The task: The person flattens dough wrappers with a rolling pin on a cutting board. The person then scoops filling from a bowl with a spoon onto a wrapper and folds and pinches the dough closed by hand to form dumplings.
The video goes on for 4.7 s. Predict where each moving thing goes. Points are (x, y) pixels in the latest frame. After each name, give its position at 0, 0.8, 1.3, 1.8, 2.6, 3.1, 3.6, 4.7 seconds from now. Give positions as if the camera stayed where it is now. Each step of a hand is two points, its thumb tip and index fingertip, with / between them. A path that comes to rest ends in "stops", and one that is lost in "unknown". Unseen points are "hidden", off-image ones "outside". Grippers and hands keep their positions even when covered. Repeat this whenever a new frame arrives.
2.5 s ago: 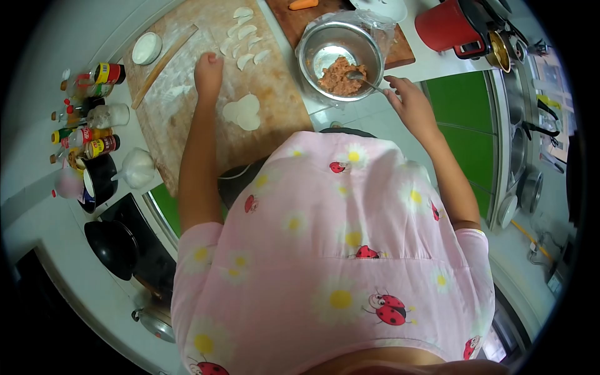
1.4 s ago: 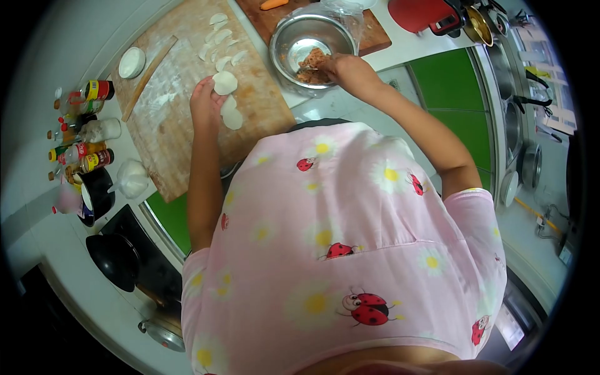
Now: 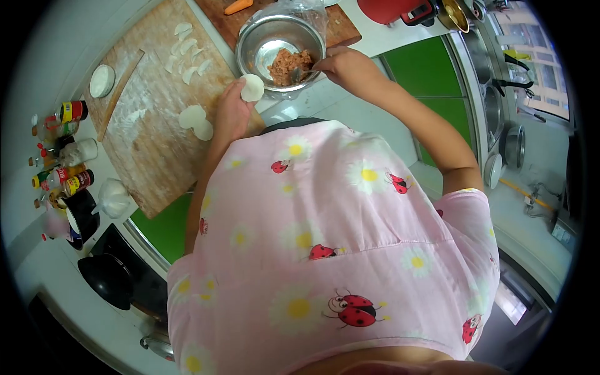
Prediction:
metal spoon: (304, 72) (298, 71) (300, 57) (280, 52) (279, 58) (283, 51) (293, 48) (299, 58)
round dough wrapper: (251, 88) (247, 80) (235, 80) (257, 59) (258, 56) (255, 54) (252, 52) (267, 51)
left hand: (240, 81)/(248, 77) (236, 74)/(244, 70) (221, 75)/(231, 70) (237, 54)/(252, 45) (239, 52)/(252, 43) (235, 51)/(248, 43) (233, 48)/(244, 41) (245, 45)/(262, 37)
right hand: (329, 73)/(321, 69) (315, 69)/(313, 68) (317, 59)/(307, 61) (318, 67)/(306, 57) (322, 78)/(307, 63) (329, 74)/(316, 59) (332, 74)/(319, 56) (310, 55)/(290, 37)

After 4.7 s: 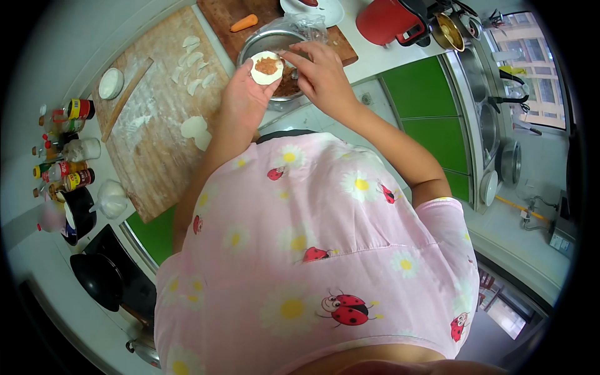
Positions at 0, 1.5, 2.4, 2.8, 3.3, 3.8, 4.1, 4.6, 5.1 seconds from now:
round dough wrapper: (266, 67) (271, 69) (275, 69) (280, 67) (278, 70) (264, 87) (267, 90) (268, 90) (274, 80)
left hand: (247, 61)/(262, 55) (276, 71)/(282, 58) (281, 77)/(281, 61) (282, 80)/(272, 81) (278, 83)/(272, 81) (286, 85)/(277, 70) (290, 92)/(271, 73) (290, 96)/(267, 80) (269, 81)/(266, 78)
right hand: (304, 73)/(286, 55) (284, 67)/(284, 63) (289, 66)/(288, 60) (294, 66)/(293, 58) (294, 70)/(293, 62) (285, 83)/(275, 77) (286, 87)/(276, 82) (285, 86)/(281, 79) (280, 82)/(272, 63)

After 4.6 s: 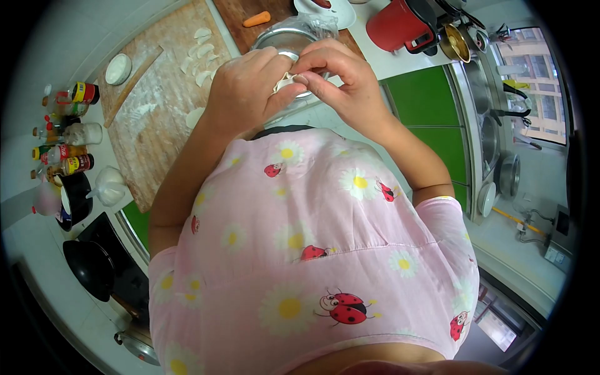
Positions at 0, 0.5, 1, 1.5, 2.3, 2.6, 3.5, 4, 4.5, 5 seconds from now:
round dough wrapper: (285, 82) (293, 71) (274, 50) (283, 61) (284, 54) (290, 55) (282, 61) (287, 58) (281, 61) (285, 53)
left hand: (306, 89)/(283, 72) (288, 72)/(283, 69) (261, 48)/(270, 45) (278, 58)/(276, 51) (291, 60)/(288, 47) (299, 59)/(295, 45) (298, 63)/(304, 45) (301, 62)/(310, 52) (297, 60)/(307, 47) (297, 61)/(305, 51)
right hand: (302, 78)/(299, 72) (299, 74)/(293, 54) (287, 53)/(276, 38) (296, 57)/(292, 52) (302, 51)/(303, 42) (307, 54)/(307, 44) (298, 63)/(293, 46) (298, 57)/(291, 44) (294, 57)/(284, 43) (290, 53)/(281, 44)

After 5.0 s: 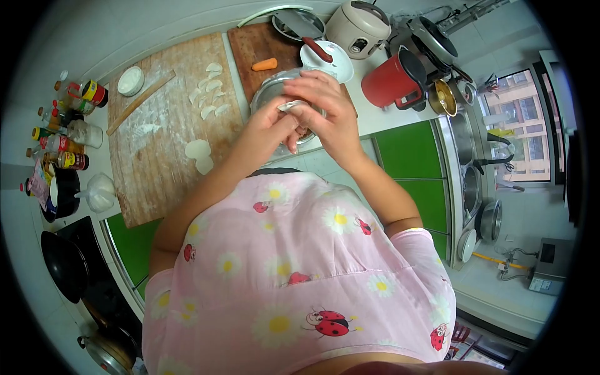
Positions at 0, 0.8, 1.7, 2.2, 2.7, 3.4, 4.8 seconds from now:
round dough wrapper: (291, 106) (283, 113) (277, 106) (281, 117) (281, 126) (229, 115) (229, 118)
round dough wrapper: (191, 151) (191, 151) (191, 151) (191, 151) (191, 151) (191, 151) (187, 136)
left hand: (299, 114)/(307, 106) (287, 113)/(293, 110) (281, 107)/(287, 99) (278, 101)/(291, 114) (279, 109)/(292, 123) (232, 116)/(230, 110) (180, 134)/(180, 133)
right hand: (295, 107)/(289, 98) (301, 102)/(307, 111) (302, 102)/(295, 93) (288, 99)/(265, 102) (289, 110)/(267, 109) (325, 120)/(325, 108) (321, 135)/(315, 125)

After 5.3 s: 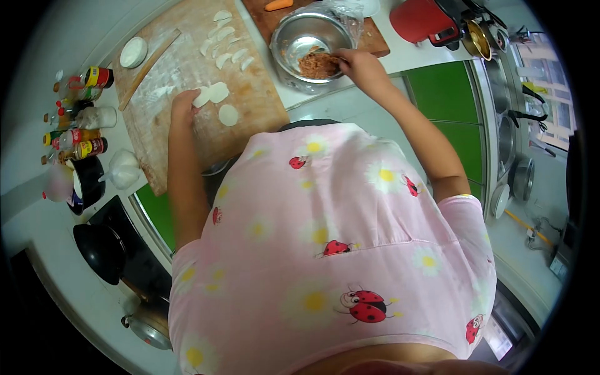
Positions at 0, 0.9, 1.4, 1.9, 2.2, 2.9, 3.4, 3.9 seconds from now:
metal spoon: (333, 56) (345, 66) (332, 61) (344, 64) (351, 71) (340, 70) (346, 70) (340, 72)
round dough wrapper: (202, 97) (294, 80) (294, 81) (291, 76) stops
left hand: (199, 89)/(199, 89) (277, 72)/(286, 72) (278, 74)/(286, 73) (275, 69)/(283, 67) stops
right hand: (341, 63)/(335, 54) (355, 76)/(350, 69) (338, 70)/(336, 68) (356, 70)/(348, 63) (369, 82)/(358, 72) (352, 78)/(343, 71) (355, 77)/(353, 73) (348, 75)/(346, 72)

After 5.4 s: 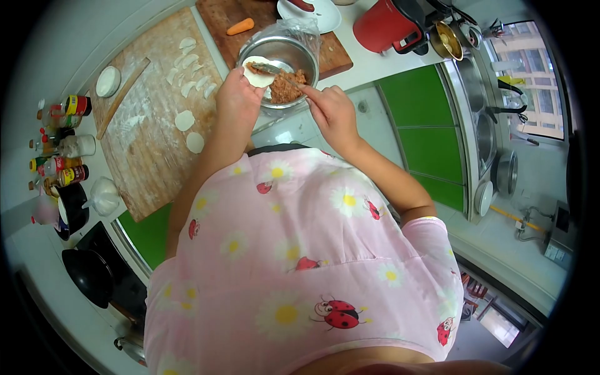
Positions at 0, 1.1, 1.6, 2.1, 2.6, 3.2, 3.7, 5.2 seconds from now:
metal spoon: (279, 76) (288, 79) (299, 80) (302, 85) (298, 83) (291, 81) (291, 81) hidden
round dough wrapper: (259, 71) (255, 73) (254, 68) (258, 66) (278, 66) (272, 64) (269, 64) (261, 78)
left hand: (240, 66)/(250, 62) (237, 67)/(247, 64) (237, 61)/(246, 58) (240, 56)/(251, 54) (260, 55)/(279, 51) (279, 71)/(280, 55) (279, 69)/(275, 40) (282, 76)/(268, 60)
right hand: (310, 101)/(303, 88) (321, 104)/(316, 91) (322, 104)/(315, 89) (316, 98)/(312, 86) (294, 83)/(291, 72) (283, 62)/(288, 53) (283, 62)/(283, 55) (276, 75)/(270, 68)

